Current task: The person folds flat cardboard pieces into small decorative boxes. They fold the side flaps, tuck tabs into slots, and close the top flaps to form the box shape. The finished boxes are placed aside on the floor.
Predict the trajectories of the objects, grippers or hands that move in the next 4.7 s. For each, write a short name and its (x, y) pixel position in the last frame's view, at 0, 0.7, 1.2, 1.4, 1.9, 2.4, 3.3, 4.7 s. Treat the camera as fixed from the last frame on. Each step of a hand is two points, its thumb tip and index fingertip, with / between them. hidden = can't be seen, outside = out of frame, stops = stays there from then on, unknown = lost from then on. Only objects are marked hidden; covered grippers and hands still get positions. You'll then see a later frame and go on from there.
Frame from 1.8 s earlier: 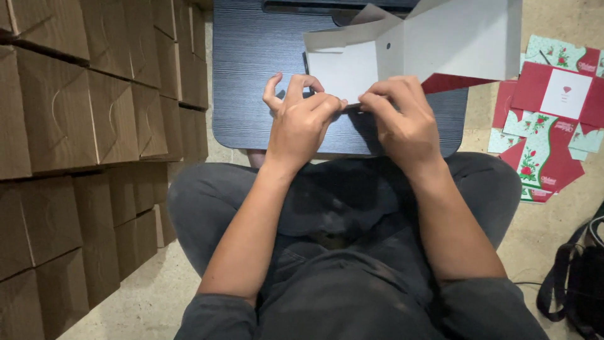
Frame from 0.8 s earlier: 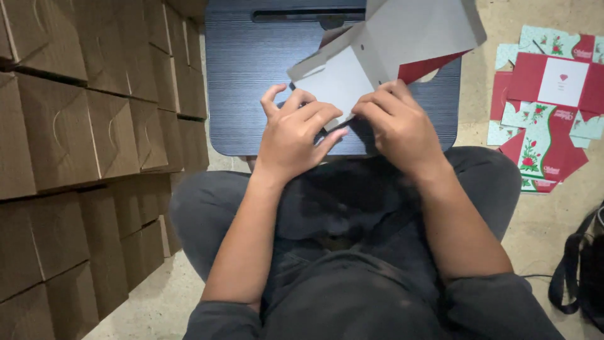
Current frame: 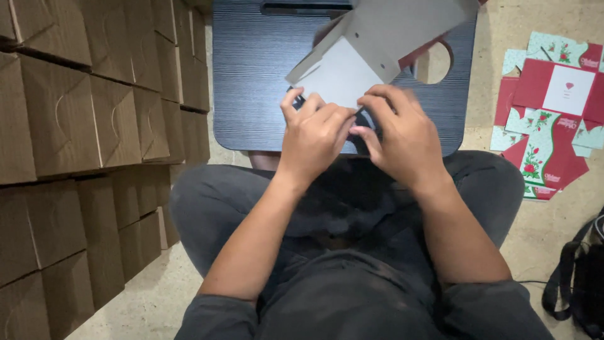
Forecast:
red and green floral gift box: (359, 62) (378, 62) (352, 68) (365, 87) (357, 80) (340, 63) (343, 70) (335, 67)
left hand: (351, 115)/(352, 113) (337, 109)/(345, 103) (356, 118)/(357, 110) (326, 118)/(337, 103) (330, 111)/(343, 96) (324, 110)/(324, 105) (330, 105)/(326, 102) (331, 110)/(326, 98)
right hand: (358, 123)/(363, 105) (390, 90)/(385, 92) (354, 120)/(361, 107) (381, 113)/(390, 100) (424, 77)/(406, 78) (367, 100)/(366, 92) (398, 97)/(408, 93) (365, 101)/(361, 102)

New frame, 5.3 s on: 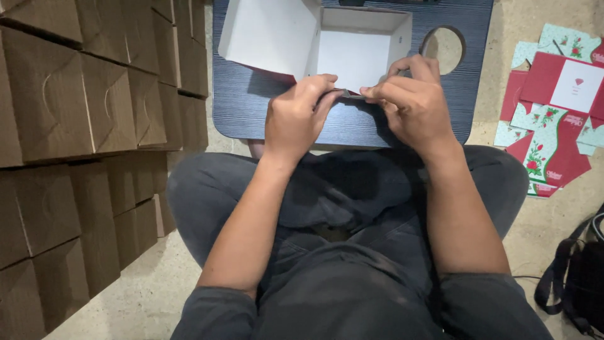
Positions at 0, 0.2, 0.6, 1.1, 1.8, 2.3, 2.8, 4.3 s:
red and green floral gift box: (340, 53) (346, 53) (362, 54) (344, 60) (347, 64) (377, 69) (351, 84) (367, 97)
left hand: (338, 96)/(334, 85) (345, 97)/(347, 81) (354, 105)/(359, 83) (317, 78)/(315, 85) (304, 72)/(314, 60) (372, 133)/(357, 68) (350, 141)/(311, 36) (341, 140)/(325, 46)
right hand: (376, 88)/(369, 95) (376, 88)/(370, 96) (370, 91)/(374, 96) (413, 81)/(385, 74) (384, 77)/(368, 80) (388, 91)/(403, 86) (420, 90)/(433, 71) (375, 141)/(390, 59)

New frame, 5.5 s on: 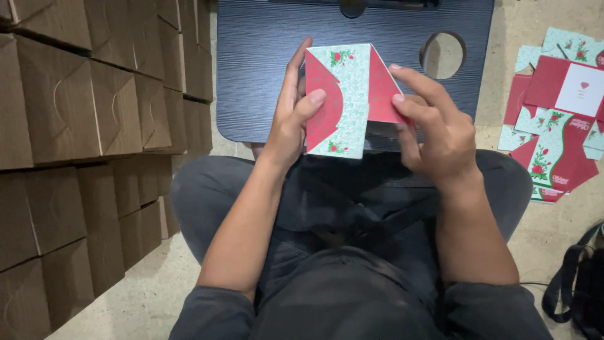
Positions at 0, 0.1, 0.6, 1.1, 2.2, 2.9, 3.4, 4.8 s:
red and green floral gift box: (347, 98) (345, 100) (354, 99) (353, 99) (362, 98) (361, 97) (343, 82) hidden
left hand: (320, 92)/(307, 42) (319, 92)/(311, 44) (337, 100)/(314, 46) (336, 100)/(318, 50) (353, 135)/(323, 51) (355, 133)/(324, 57) (357, 123)/(308, 65) (385, 106)/(365, 71)
right hand: (399, 113)/(399, 104) (407, 111)/(405, 103) (377, 107)/(377, 101) (391, 116)/(364, 106) (387, 128)/(401, 51) (399, 140)/(404, 61) (379, 139)/(382, 56) unknown

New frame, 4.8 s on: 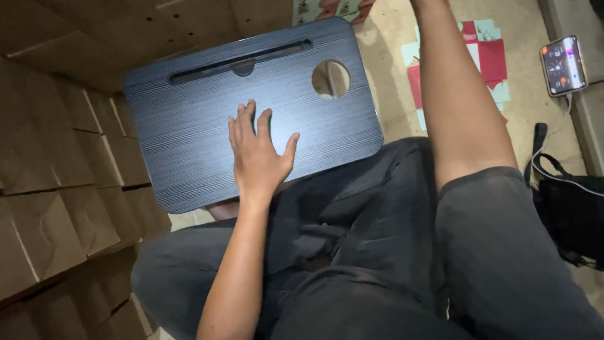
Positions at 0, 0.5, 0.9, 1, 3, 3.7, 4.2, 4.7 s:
flat floral cardboard box blank: hidden hidden hidden hidden (518, 112) (299, 136) (257, 138) (265, 130)
flat floral cardboard box blank: (483, 66) (483, 66) (483, 66) (483, 66) (533, 84) (347, 154) (394, 127) (562, 49)
left hand: (298, 136)/(269, 114) (299, 135)/(270, 113) (301, 134)/(271, 113) (299, 134)/(272, 112) (285, 135)/(278, 123) (249, 156)/(235, 143) (205, 160)/(210, 151) (262, 151)/(242, 131)

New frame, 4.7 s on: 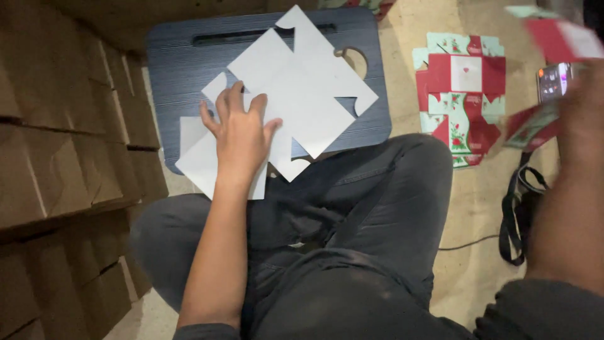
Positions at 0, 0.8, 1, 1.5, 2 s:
flat floral cardboard box blank: (283, 102) (279, 104) (278, 103) (256, 112) (256, 109)
flat floral cardboard box blank: (562, 66) (461, 97) stops
left hand: (278, 122)/(260, 100) (300, 129)/(268, 90) (299, 126)/(270, 87) (297, 124)/(270, 86) (298, 124)/(298, 89)
right hand: (562, 71)/(559, 71) (430, 83)/(439, 72) (373, 82)/(377, 59) (315, 115)/(316, 74) (304, 141)/(313, 103)

